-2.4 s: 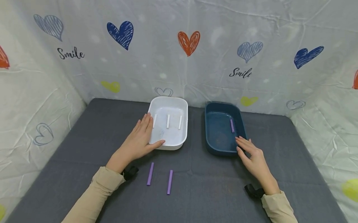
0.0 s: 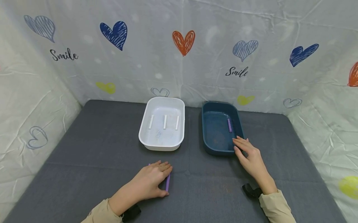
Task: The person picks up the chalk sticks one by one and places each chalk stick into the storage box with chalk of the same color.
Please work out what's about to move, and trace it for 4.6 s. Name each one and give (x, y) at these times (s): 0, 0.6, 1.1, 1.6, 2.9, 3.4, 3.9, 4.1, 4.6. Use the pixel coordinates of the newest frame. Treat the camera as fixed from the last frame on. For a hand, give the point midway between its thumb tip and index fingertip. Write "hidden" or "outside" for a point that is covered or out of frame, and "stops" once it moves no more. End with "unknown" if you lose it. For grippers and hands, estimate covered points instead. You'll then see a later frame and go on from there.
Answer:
purple chalk stick: (168, 183) (171, 181) (176, 178) (179, 174) (184, 163) (185, 156) (190, 150) (191, 148) (196, 143)
left hand: (161, 178) (163, 176) (168, 174) (171, 171) (176, 160) (177, 153) (180, 148) (182, 146) (187, 141)

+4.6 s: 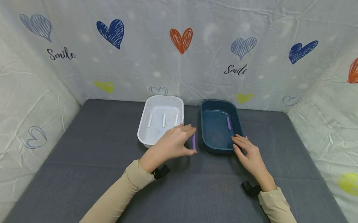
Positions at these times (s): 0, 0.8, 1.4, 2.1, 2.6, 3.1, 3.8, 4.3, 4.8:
purple chalk stick: (194, 142) (207, 133) (213, 126) (215, 124) (222, 121) (222, 119) (225, 119) (221, 124) (220, 124)
left hand: (186, 140) (198, 132) (203, 126) (205, 123) (211, 121) (211, 118) (214, 119) (210, 126) (208, 127)

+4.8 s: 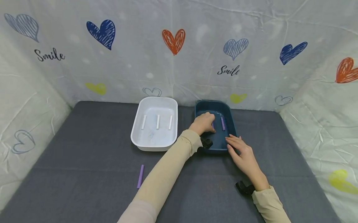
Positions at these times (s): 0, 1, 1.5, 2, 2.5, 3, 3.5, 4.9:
left hand: (202, 128) (208, 121) (208, 118) (205, 121) (197, 131) (183, 151) (158, 166) (132, 174)

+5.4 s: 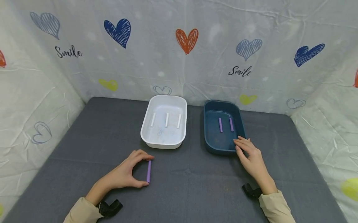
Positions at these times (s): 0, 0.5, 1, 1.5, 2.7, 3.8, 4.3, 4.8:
purple chalk stick: (149, 172) (154, 169) (162, 168) (172, 167) (191, 161) (200, 148) (205, 140) (208, 133)
left hand: (142, 168) (146, 166) (154, 163) (163, 163) (180, 158) (189, 146) (193, 138) (197, 132)

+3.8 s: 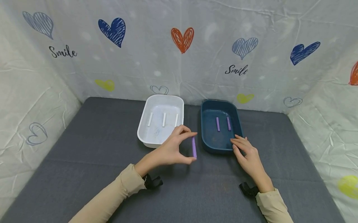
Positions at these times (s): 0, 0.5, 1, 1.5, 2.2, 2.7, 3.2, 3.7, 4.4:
purple chalk stick: (194, 148) (199, 140) (202, 133) (206, 129) (210, 119) hidden hidden hidden hidden
left hand: (185, 145) (190, 138) (193, 131) (197, 126) (202, 119) (204, 120) (201, 121) (200, 125) unknown

